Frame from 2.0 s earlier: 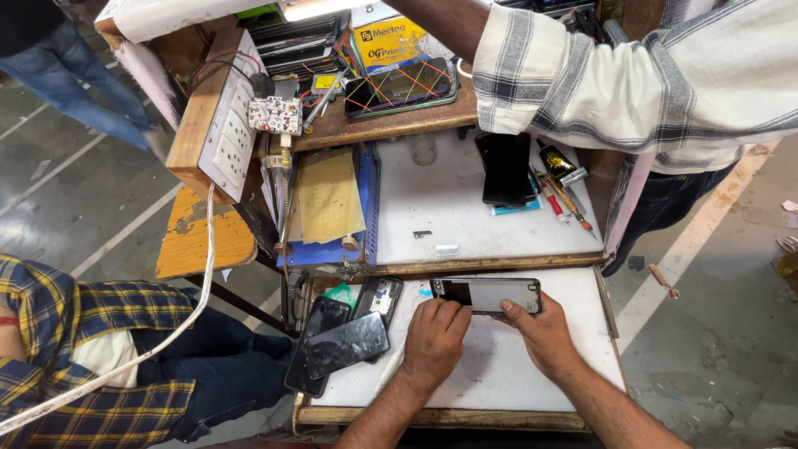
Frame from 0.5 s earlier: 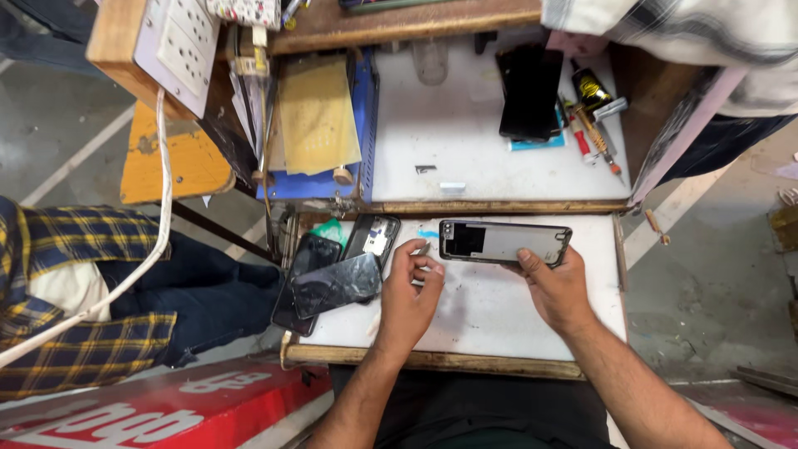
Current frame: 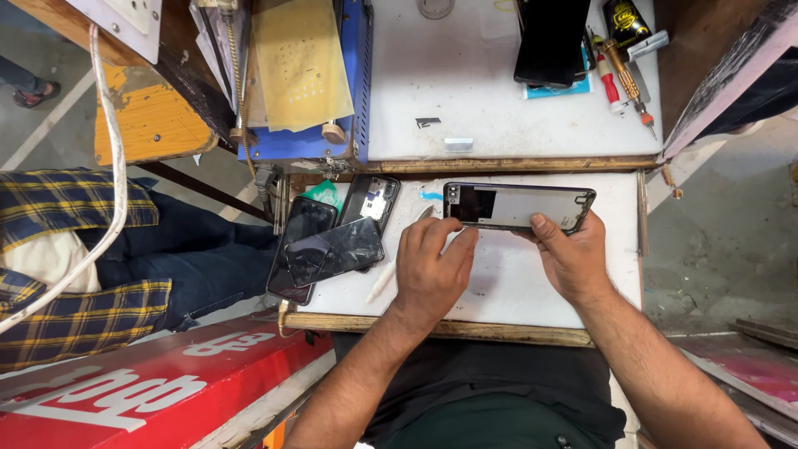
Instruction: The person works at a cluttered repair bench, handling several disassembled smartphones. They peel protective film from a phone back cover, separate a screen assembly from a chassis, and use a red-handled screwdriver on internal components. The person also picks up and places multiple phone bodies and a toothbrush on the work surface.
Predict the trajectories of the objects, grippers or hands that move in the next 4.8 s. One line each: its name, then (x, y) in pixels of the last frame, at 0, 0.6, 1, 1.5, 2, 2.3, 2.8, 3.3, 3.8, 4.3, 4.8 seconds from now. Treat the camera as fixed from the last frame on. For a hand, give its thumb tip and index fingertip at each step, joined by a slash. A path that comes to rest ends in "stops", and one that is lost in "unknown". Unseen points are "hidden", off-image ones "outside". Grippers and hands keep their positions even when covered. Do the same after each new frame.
phone back cover: (517, 208) (504, 211) (502, 214) (506, 208) (505, 210) (508, 213) (513, 215) (542, 213) (563, 227) (561, 229) (535, 211)
left hand: (471, 239)/(472, 227) (469, 229)/(473, 219) (467, 234)/(476, 223) (470, 237)/(475, 221) (469, 237)/(477, 222) (469, 241)/(474, 226) (460, 226)/(451, 217) (483, 230)/(478, 226) (481, 248)/(497, 233) (480, 247)/(497, 230) (475, 227)/(470, 219)
right hand: (539, 218)/(534, 201) (528, 222)/(523, 206) (527, 225)/(522, 208) (531, 219)/(527, 203) (529, 222)/(524, 206) (530, 225)/(526, 210) (530, 227)/(537, 192) (514, 238)/(514, 205) (528, 220)/(530, 222) (521, 222)/(527, 224) (525, 221)/(514, 218)

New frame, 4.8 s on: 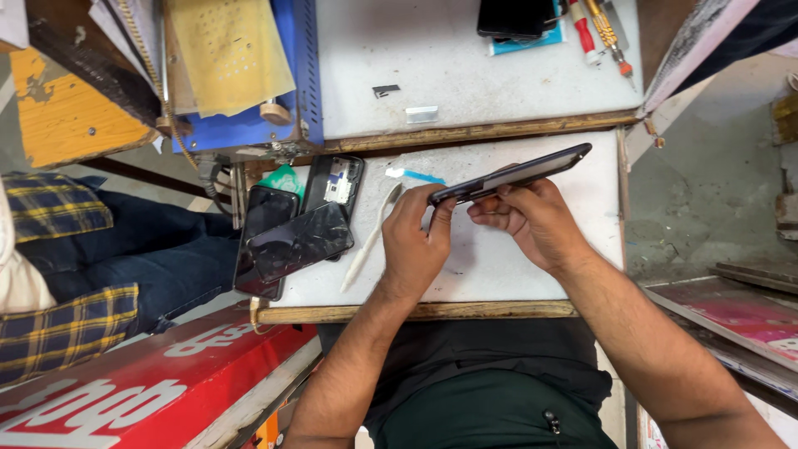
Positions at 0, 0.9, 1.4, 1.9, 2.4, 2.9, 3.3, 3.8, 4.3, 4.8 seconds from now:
left hand: (449, 199)/(443, 190) (462, 200)/(463, 189) (455, 199)/(435, 192) (469, 194)/(451, 190) (469, 195)/(455, 188) (461, 199)/(431, 190) (457, 191)/(453, 179) (462, 199)/(459, 182) (447, 216)/(443, 207) (444, 214)/(443, 204)
right hand: (502, 187)/(490, 185) (506, 194)/(487, 179) (508, 187)/(484, 172) (509, 187)/(487, 171) (509, 189)/(488, 176) (509, 183)/(491, 167) (501, 186)/(479, 173) (498, 189)/(481, 174) (505, 191)/(487, 179) (496, 189)/(481, 176)

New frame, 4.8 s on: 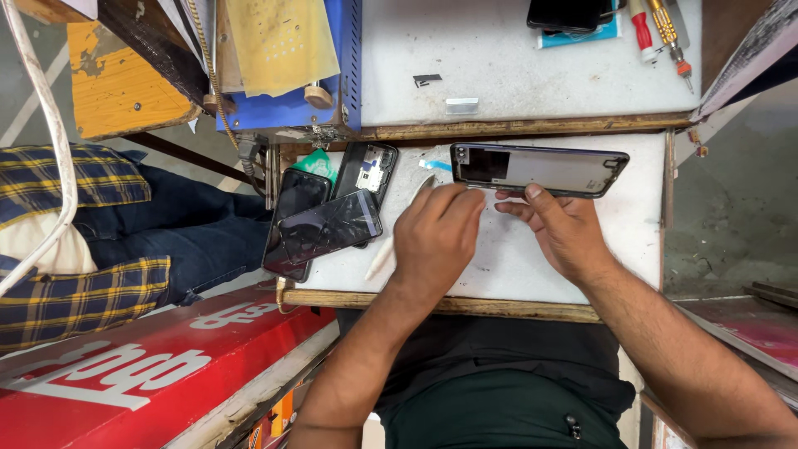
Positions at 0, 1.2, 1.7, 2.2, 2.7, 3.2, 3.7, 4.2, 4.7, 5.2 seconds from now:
phone back cover: (539, 170) (535, 160) (523, 165) (524, 164) (523, 161) (533, 156) (541, 154) (546, 153) stops
left hand: (477, 208)/(477, 198) (471, 192)/(450, 144) (473, 204)/(446, 157) (494, 214)/(513, 197) (503, 200)/(494, 191) (508, 188)/(500, 181) (475, 183)/(473, 170) (490, 194)/(490, 184) (483, 196)/(482, 180) (486, 193)/(488, 185)
right hand: (532, 187)/(516, 173) (513, 202)/(521, 176) (536, 181)/(523, 168) (536, 185)/(519, 172) (537, 184)/(519, 178) (542, 183)/(523, 175) (547, 181)/(527, 170) (552, 178)/(532, 169) stops

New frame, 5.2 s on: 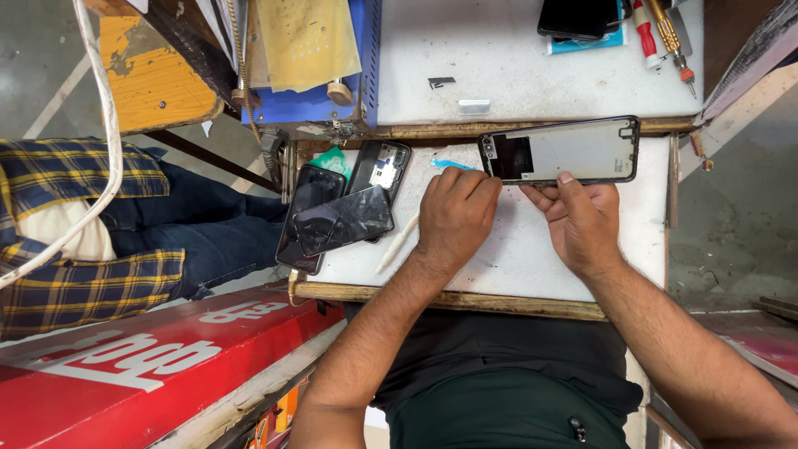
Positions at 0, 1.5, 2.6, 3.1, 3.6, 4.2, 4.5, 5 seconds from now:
phone back cover: (559, 152) (605, 173) (560, 172) (558, 172) (552, 180) stops
left hand: (495, 188)/(497, 181) (427, 249)/(428, 243) (432, 87)/(427, 82) (465, 173)/(467, 170) (512, 206)/(514, 190) (513, 210)/(522, 191) (507, 206)/(509, 190) (512, 209)/(513, 195)
right hand: (563, 176)/(544, 168) (603, 194)/(596, 186) (563, 192)/(553, 177) (563, 190)/(553, 174) (577, 207)/(549, 221) (575, 210)/(548, 230) (576, 208)/(543, 194) (570, 206)/(541, 194)

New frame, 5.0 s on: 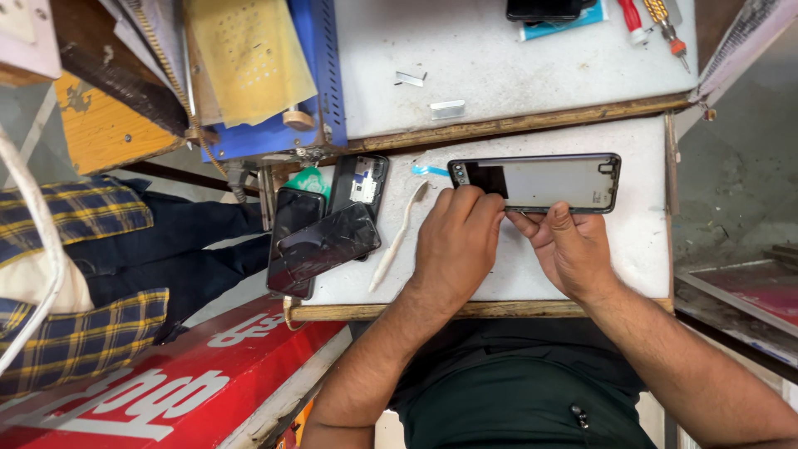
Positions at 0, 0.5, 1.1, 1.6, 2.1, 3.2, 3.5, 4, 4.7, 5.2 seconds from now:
phone back cover: (535, 183) (531, 175) (536, 173) (539, 133) (519, 62) (545, 94) (532, 104) (510, 122) (507, 124) (502, 122)
left hand: (500, 216)/(499, 202) (496, 210)/(490, 204) (497, 204)/(496, 194) (504, 170)/(501, 161) (496, 92)/(499, 67) (430, 144)/(434, 130) (443, 166)/(446, 146) (461, 152)/(466, 137) (464, 152)/(468, 135) (462, 151)/(463, 142)
right hand: (561, 206)/(530, 193) (555, 194)/(525, 184) (559, 189)/(528, 178) (559, 149)/(530, 143) (537, 78)/(521, 58) (552, 114)/(544, 100) (541, 125)/(532, 111) (522, 140)/(515, 124) (520, 141)/(509, 129) (515, 142)/(507, 128)

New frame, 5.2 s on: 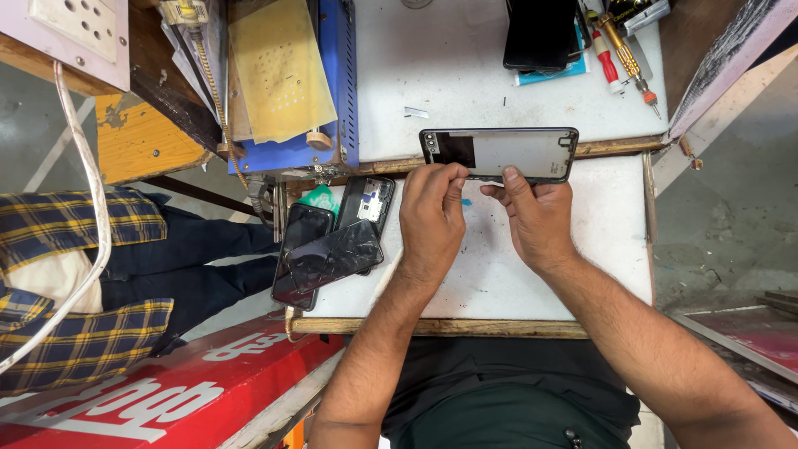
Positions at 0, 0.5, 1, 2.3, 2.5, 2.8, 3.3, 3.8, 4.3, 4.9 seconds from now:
phone back cover: (497, 153) (496, 154) (497, 156) (495, 157) (493, 160) (491, 164) (545, 129) (528, 135) (510, 151) (513, 162)
left hand: (460, 177)/(461, 169) (466, 183)/(463, 171) (469, 179)/(465, 171) (468, 190)/(472, 178) (469, 191)/(470, 179) (469, 190)/(472, 181) (400, 123)/(396, 107) (433, 166)/(429, 162) (472, 178)/(471, 165) (467, 188)/(474, 175)
right hand: (509, 171)/(501, 160) (508, 170)/(499, 160) (509, 169)/(499, 163) (509, 175)/(497, 171) (505, 178)/(495, 173) (505, 180)/(495, 173) (552, 146)/(541, 137) (542, 153)/(529, 143) (522, 169)/(510, 161) (527, 178)/(514, 167)

